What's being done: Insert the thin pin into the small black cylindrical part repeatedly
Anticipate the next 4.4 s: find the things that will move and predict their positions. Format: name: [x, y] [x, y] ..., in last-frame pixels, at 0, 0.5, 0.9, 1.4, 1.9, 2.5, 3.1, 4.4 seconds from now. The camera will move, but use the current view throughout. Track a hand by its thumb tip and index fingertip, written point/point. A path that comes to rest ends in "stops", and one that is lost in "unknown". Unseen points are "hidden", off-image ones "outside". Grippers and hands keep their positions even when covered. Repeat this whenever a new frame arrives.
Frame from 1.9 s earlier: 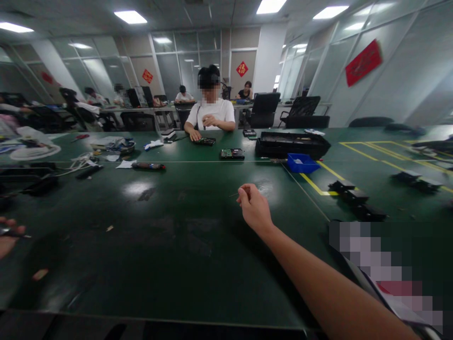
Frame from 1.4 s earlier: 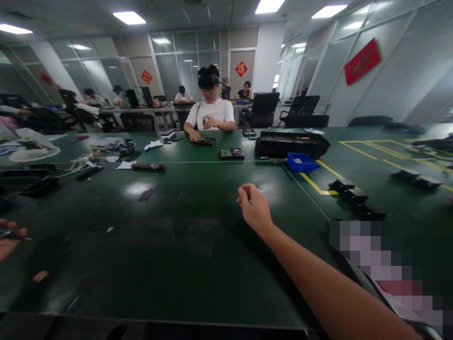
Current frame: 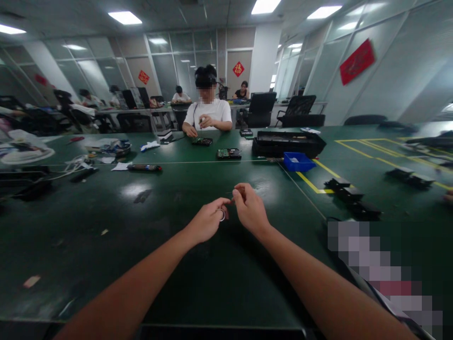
small black cylindrical part with silver rim: [222, 213] [213, 204] [210, 202] [212, 201] [211, 201] [212, 203] [211, 202] [214, 205]
left hand: [222, 213]/[234, 206] [213, 207]/[221, 204] [214, 207]/[217, 196] [216, 206]/[218, 196] [216, 206]/[219, 195] [217, 207]/[220, 196] [216, 208]/[219, 196] [217, 210]/[221, 199]
right hand: [236, 191]/[234, 190] [234, 192]/[232, 190] [234, 190]/[234, 195] [234, 192]/[232, 191] [237, 190]/[234, 191] [230, 192]/[237, 203] [227, 197]/[231, 200] [244, 185]/[239, 192]

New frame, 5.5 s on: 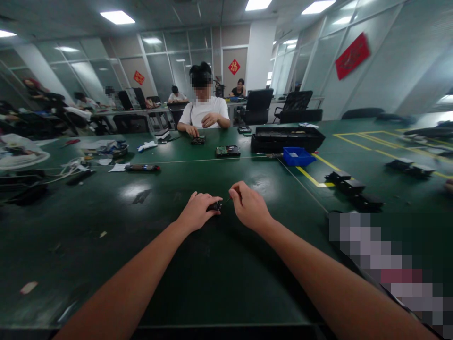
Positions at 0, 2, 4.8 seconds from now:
small black cylindrical part with silver rim: [216, 205] [106, 199] [117, 202]
left hand: [219, 212]/[222, 200] [108, 192]/[113, 190] [124, 205]/[121, 193]

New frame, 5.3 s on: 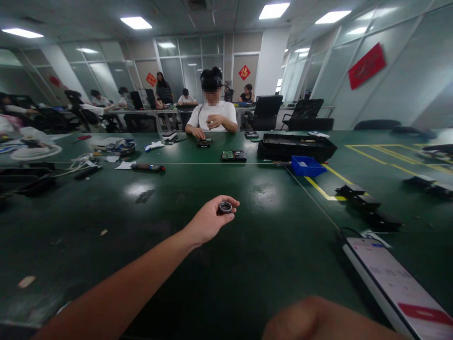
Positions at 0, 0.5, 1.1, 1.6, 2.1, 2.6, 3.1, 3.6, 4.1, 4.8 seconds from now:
left hand: [233, 216]/[237, 204] [233, 217]/[236, 206] [228, 214]/[230, 201] [223, 211]/[226, 200] stops

